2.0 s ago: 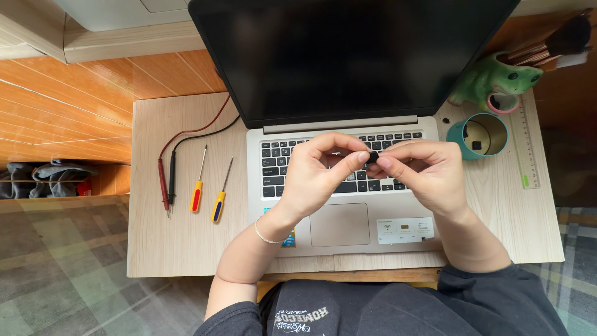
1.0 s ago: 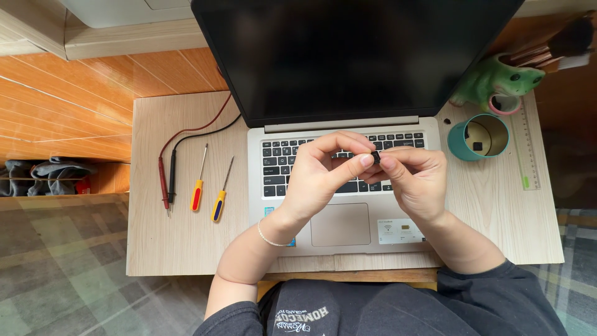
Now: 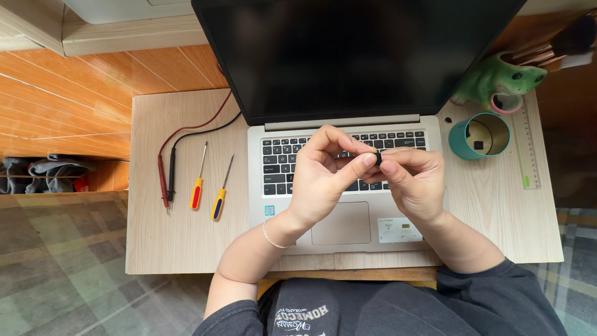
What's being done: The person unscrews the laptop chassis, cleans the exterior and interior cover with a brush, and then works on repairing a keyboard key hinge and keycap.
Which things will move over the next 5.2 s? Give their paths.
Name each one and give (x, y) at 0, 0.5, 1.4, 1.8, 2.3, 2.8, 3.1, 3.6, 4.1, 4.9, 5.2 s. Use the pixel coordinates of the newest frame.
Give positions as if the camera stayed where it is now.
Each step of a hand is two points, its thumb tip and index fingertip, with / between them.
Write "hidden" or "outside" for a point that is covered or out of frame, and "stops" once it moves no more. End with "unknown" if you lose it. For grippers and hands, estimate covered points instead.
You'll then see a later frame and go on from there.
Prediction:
small black keycap: (378, 159) (379, 159) (378, 166) (382, 174) (386, 172) (383, 167) (386, 168) (389, 175) (391, 173) (387, 177) (385, 174)
left hand: (367, 159)/(354, 150) (370, 163)/(356, 156) (373, 173)/(364, 175) (380, 182)/(368, 181) (382, 181)/(373, 180) (376, 176)/(369, 175) (379, 172)/(378, 166) (383, 178)/(375, 179) (385, 177)/(373, 181) (377, 180)/(380, 180) (380, 175)/(374, 177)
right hand: (389, 164)/(379, 161) (384, 167)/(381, 164) (383, 170)/(384, 175) (385, 174)/(385, 180) (390, 170)/(388, 181) (389, 173)/(390, 176) (388, 174)/(394, 178) (385, 181)/(390, 180) (388, 178)/(388, 180) (391, 175)/(395, 179) (390, 172)/(394, 178)

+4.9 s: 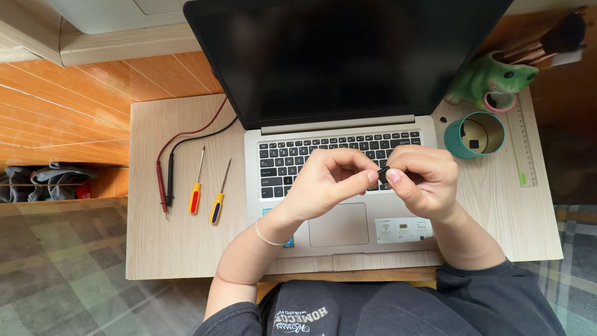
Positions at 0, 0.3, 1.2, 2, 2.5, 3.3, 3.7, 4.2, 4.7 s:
small black keycap: (383, 175) (381, 172) (385, 176) (354, 151) (331, 149) (334, 151) (336, 150) (335, 153) hidden
laptop lid with black screen: (342, 55) (342, 55) (342, 55) (342, 55) (331, 34) (344, 81) (337, 60) (324, 77) (324, 77)
left hand: (374, 178)/(377, 178) (376, 173)/(371, 175) (380, 186)/(375, 184) (349, 158)/(349, 150) (328, 151)/(327, 148) (330, 154)/(331, 149) (332, 154)/(332, 151) (331, 156)/(331, 152) (338, 167)/(338, 162)
right hand: (388, 172)/(392, 177) (387, 169)/(391, 176) (388, 174)/(393, 176) (357, 155)/(363, 153) (415, 3)/outside (383, 80)/(398, 59) (357, 44)/outside (370, 83)/(402, 48) (360, 154)/(356, 148)

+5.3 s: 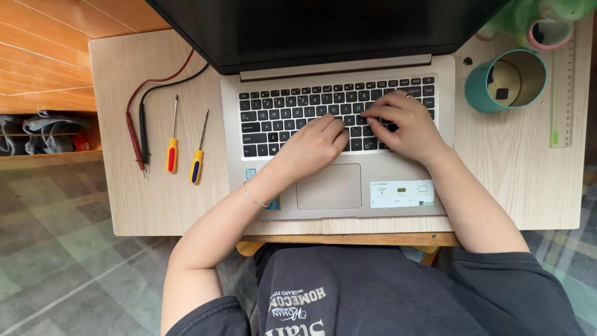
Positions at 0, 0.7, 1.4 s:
left hand: (335, 144)/(337, 137) (317, 141)/(343, 123) (324, 142)/(346, 127)
right hand: (372, 122)/(366, 115) (370, 142)/(355, 131) (370, 141)/(357, 129)

